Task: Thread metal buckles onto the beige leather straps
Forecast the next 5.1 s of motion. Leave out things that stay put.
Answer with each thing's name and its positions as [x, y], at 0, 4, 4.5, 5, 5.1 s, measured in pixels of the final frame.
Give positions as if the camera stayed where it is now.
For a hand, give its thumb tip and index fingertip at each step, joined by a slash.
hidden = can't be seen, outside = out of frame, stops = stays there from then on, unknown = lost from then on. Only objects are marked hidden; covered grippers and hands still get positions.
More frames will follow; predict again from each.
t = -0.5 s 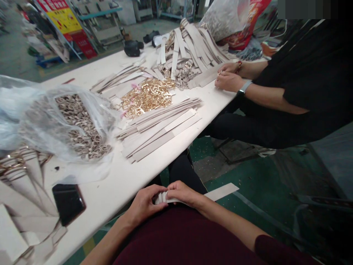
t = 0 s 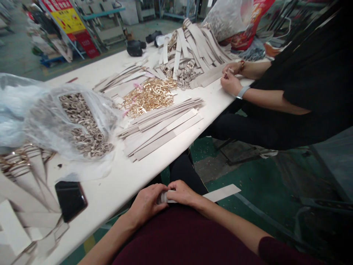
beige leather strap: [201, 198] outside [40, 211] [152, 171] [154, 169]
gold metal buckle: hidden hidden [23, 173] [158, 134] [160, 133]
left hand: [165, 204]/[169, 193] outside [25, 203]/[25, 191] [148, 182]/[149, 174] [150, 179]/[151, 172]

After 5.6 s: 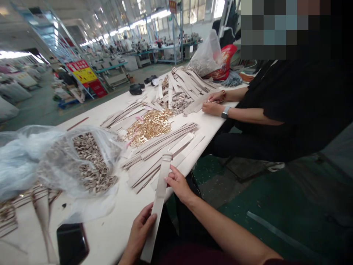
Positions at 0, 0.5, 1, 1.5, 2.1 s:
beige leather strap: [158, 202] [162, 198] [176, 182] [174, 194] [176, 216]
gold metal buckle: [167, 153] [172, 151] [138, 160] [131, 181] [144, 190]
small beige leather loop: [167, 157] [172, 154] [146, 156] [138, 181] [148, 192]
small beige leather loop: [166, 160] [171, 157] [150, 159] [143, 183] [151, 195]
left hand: [157, 215]/[157, 204] [157, 226]/[159, 211] [134, 185]/[133, 173] [138, 192]/[140, 173] [146, 208]/[147, 183]
right hand: [164, 178]/[164, 166] [168, 171]/[169, 162] [165, 169]/[159, 165] [163, 185]/[158, 183] [156, 202]/[157, 202]

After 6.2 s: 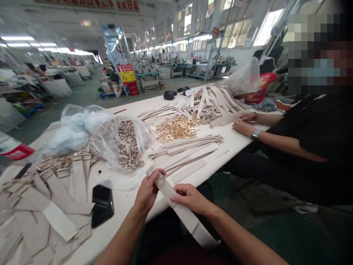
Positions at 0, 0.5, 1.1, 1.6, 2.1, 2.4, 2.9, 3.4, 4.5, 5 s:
beige leather strap: [182, 210] [198, 174] [182, 172] [183, 177] [183, 181] [183, 182] [179, 183] [179, 184] [179, 190] [177, 190]
gold metal buckle: [150, 172] [158, 157] [143, 168] [160, 168] [161, 170] [162, 172] [159, 172] [158, 171] [161, 172] [158, 173]
small beige leather loop: hidden hidden hidden [154, 167] [154, 170] [142, 171] hidden hidden hidden hidden
left hand: [159, 171]/[162, 171] [157, 154]/[159, 154] [152, 168]/[151, 165] [156, 173]/[156, 167] [154, 169]/[155, 166] [145, 173]/[143, 170] [158, 176]/[159, 171] [153, 173]/[154, 169] [154, 172]/[157, 169] [151, 170]/[153, 173]
right hand: [172, 198]/[172, 199] [191, 175]/[190, 176] [161, 175]/[160, 167] [163, 170]/[162, 170] [164, 173]/[162, 173] [165, 174]/[164, 175] [162, 175]/[161, 175] [163, 174]/[161, 174] [163, 173]/[165, 181] [168, 174]/[164, 174]

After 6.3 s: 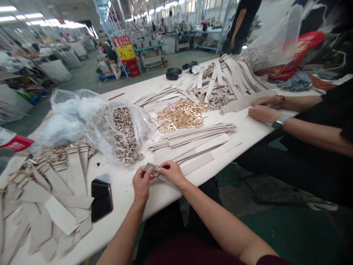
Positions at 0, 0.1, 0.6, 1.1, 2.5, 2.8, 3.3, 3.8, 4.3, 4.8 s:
beige leather strap: [175, 185] [175, 186] [175, 186] [175, 183] [169, 182] [168, 175] [173, 181] [177, 186] [180, 188] [186, 188]
gold metal buckle: [155, 172] [155, 172] [156, 176] [141, 167] [134, 173] stops
small beige leather loop: hidden hidden hidden hidden [166, 179] [159, 172] [166, 179] [168, 179] [155, 174] [162, 176]
left hand: [151, 169]/[151, 168] [151, 168]/[151, 168] [154, 169]/[154, 168] [144, 166]/[142, 161] [165, 177]/[166, 172] [158, 173]/[159, 168] [164, 179]/[165, 168] [167, 183]/[166, 172] [156, 176]/[154, 168] [155, 175]/[154, 170]
right hand: [157, 170]/[159, 169] [157, 170]/[160, 168] [160, 172]/[161, 173] [170, 180]/[169, 182] [170, 181]/[168, 185] [180, 179]/[181, 184] [179, 189]/[176, 178] [181, 189]/[179, 189] [183, 192]/[183, 192] [179, 187]/[175, 186]

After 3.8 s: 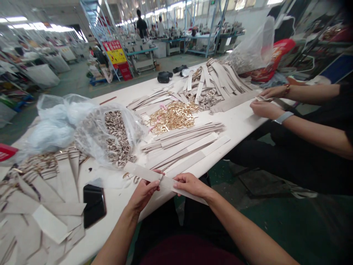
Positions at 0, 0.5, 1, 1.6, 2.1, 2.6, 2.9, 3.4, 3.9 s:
beige leather strap: [170, 184] [172, 186] [178, 186] [184, 188] [175, 189] [175, 193] [169, 187] [170, 196] [170, 192]
small beige leather loop: [161, 178] [148, 174] [155, 176] [141, 172] [145, 173] [147, 175] [151, 176] [149, 188] [143, 185]
left hand: [160, 182]/[159, 171] [149, 177]/[147, 169] [148, 176]/[148, 171] [145, 174]/[142, 173] [145, 176]/[143, 176] [147, 179]/[145, 179] [152, 180]/[150, 180] [157, 186]/[157, 188] [145, 187]/[146, 182]
right hand: [174, 187]/[172, 187] [176, 189]/[176, 190] [172, 185]/[168, 184] [175, 187]/[171, 187] [171, 185]/[170, 186] [169, 190]/[168, 192] [163, 189]/[160, 175] [162, 197]/[160, 183] [165, 194]/[164, 191]

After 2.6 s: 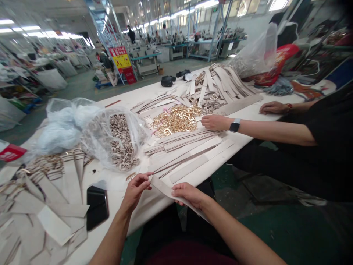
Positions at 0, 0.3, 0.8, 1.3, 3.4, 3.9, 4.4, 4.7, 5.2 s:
beige leather strap: [178, 197] [172, 191] [173, 201] [173, 196] [157, 206] [164, 209] [178, 201] stops
small beige leather loop: [150, 178] [154, 179] [152, 192] [146, 188] hidden hidden hidden hidden hidden
left hand: [150, 182]/[148, 182] [155, 183]/[153, 183] [160, 189]/[159, 191] [148, 191]/[149, 185] [149, 201]/[153, 188] [155, 199]/[162, 187] [122, 184]/[124, 179] [130, 180]/[131, 176] [130, 178]/[133, 180]
right hand: [172, 194]/[171, 196] [166, 193]/[163, 179] [164, 200]/[163, 186] [168, 198]/[166, 194] unknown

